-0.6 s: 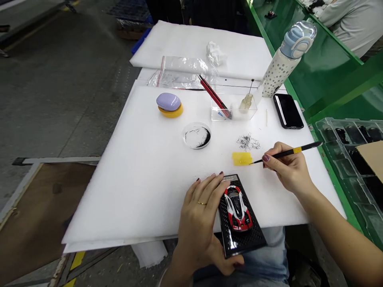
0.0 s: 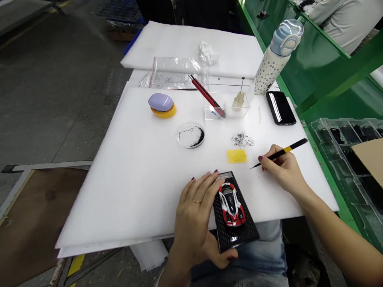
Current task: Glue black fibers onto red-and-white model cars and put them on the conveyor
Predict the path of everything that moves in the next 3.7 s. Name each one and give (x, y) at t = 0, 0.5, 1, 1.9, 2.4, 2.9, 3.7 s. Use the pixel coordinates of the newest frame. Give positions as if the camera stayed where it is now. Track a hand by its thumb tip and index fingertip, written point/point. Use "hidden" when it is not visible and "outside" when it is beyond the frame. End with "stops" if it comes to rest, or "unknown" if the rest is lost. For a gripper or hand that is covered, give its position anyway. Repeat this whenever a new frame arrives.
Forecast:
thin black brush with yellow band: (279, 154) (279, 154) (271, 156) (276, 194) stops
left hand: (239, 257)/(224, 181) (240, 259)/(224, 181) (241, 260)/(224, 181) (221, 204)/(222, 181) (227, 214)/(222, 181) (224, 205)/(221, 181) (224, 205)/(221, 181)
right hand: (256, 159)/(265, 163) (257, 156)/(263, 159) (245, 162)/(253, 160) (257, 192)/(263, 196) (254, 193)/(261, 197) stops

